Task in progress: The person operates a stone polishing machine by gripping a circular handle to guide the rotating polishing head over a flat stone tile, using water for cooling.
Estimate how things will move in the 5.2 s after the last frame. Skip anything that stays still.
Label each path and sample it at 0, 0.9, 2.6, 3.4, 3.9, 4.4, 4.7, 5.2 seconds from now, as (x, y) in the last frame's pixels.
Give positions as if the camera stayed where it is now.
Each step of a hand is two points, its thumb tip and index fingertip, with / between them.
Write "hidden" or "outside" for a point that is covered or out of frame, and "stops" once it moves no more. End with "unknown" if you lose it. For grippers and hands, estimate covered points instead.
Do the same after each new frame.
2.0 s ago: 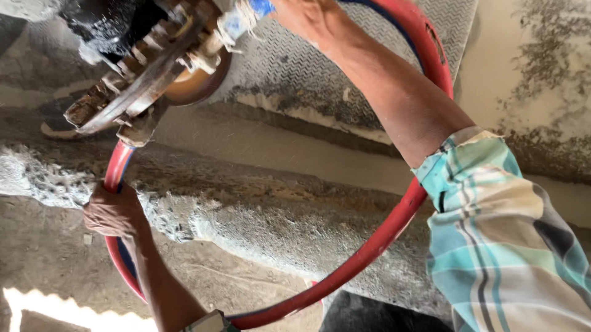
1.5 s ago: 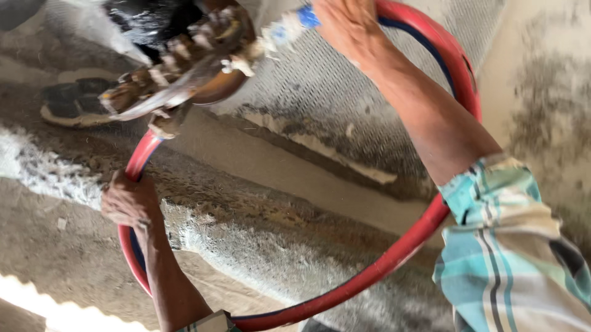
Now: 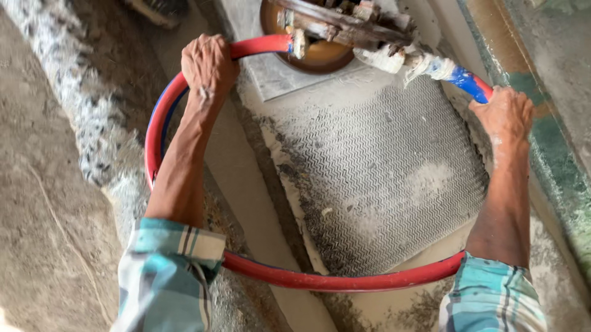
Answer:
stone polishing machine with red ring handle: (340, 30) (316, 72) (264, 87) (281, 74) (266, 95) (234, 100) (228, 100) (249, 61)
left hand: (230, 55)/(223, 50) (209, 93)/(209, 101) (178, 107)/(182, 113) (176, 83)/(179, 87) (148, 104)/(147, 109) (110, 101)/(109, 119) (100, 100)/(92, 120) (109, 79)/(88, 89)
right hand: (472, 106)/(492, 102) (445, 150)/(472, 142) unknown

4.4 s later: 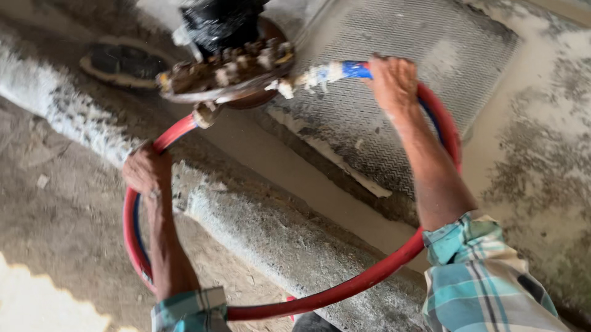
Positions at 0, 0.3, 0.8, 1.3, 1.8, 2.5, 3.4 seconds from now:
stone polishing machine with red ring handle: (231, 85) (226, 88) (222, 45) (200, 23) (178, 34) (176, 82) (191, 81)
left hand: (152, 145)/(159, 158) (145, 149)/(149, 166) (142, 129)/(133, 144) (109, 107)/(104, 119) (90, 113)/(81, 121) (83, 158)/(78, 169) (100, 160)/(97, 171)
right hand: (365, 77)/(377, 72) (350, 80)/(367, 72) (354, 46)/(363, 28) (335, 22)/(338, 13) (309, 43)/(321, 29) (307, 60)/(314, 64) (311, 76)/(320, 59)

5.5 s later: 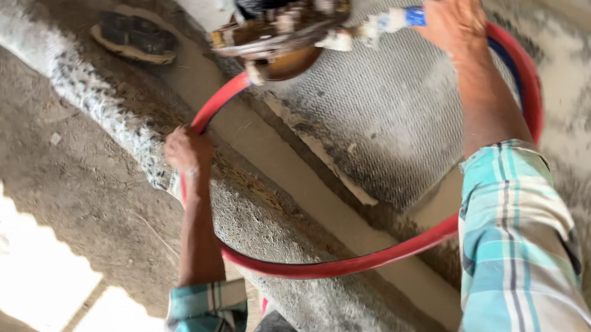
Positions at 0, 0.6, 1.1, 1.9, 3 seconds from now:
stone polishing machine with red ring handle: (284, 39) (317, 1) (299, 24) (241, 70) (205, 55)
left hand: (204, 118)/(192, 141) (243, 90)/(229, 95) (225, 91)/(220, 93) (167, 117)/(167, 133) (126, 112)/(122, 125)

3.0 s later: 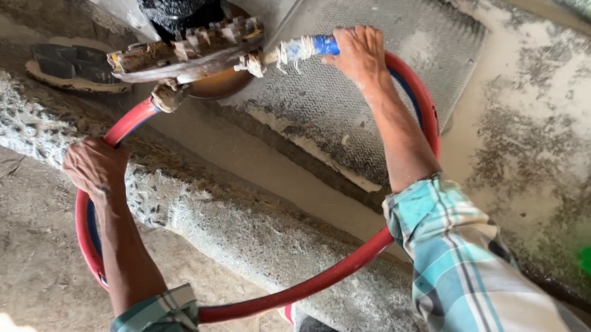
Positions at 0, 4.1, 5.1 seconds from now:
stone polishing machine with red ring handle: (192, 65) (132, 92) (175, 109)
left hand: (106, 145)/(105, 160) (43, 174)/(30, 186) (82, 196)/(70, 213)
right hand: (323, 59)/(336, 42) (282, 64)/(290, 72) (324, 49)/(333, 70)

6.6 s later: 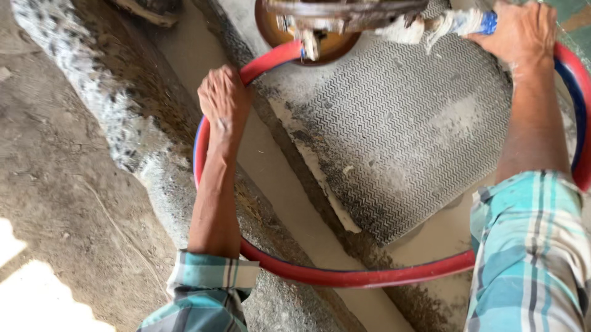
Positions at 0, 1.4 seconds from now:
stone polishing machine with red ring handle: (337, 14) (266, 54)
left hand: (239, 83)/(234, 83) (157, 99)/(159, 108)
right hand: (463, 42)/(499, 12) (390, 94)/(417, 86)

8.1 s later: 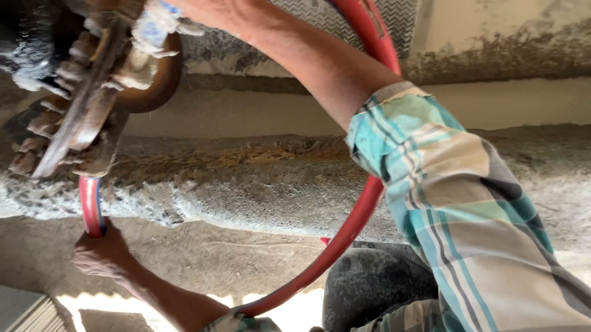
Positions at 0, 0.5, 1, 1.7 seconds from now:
stone polishing machine with red ring handle: (85, 100) (76, 95) (62, 80) (95, 13)
left hand: (102, 222)/(105, 232) (88, 213)/(88, 218) (81, 190)/(64, 203) (121, 144)/(112, 160)

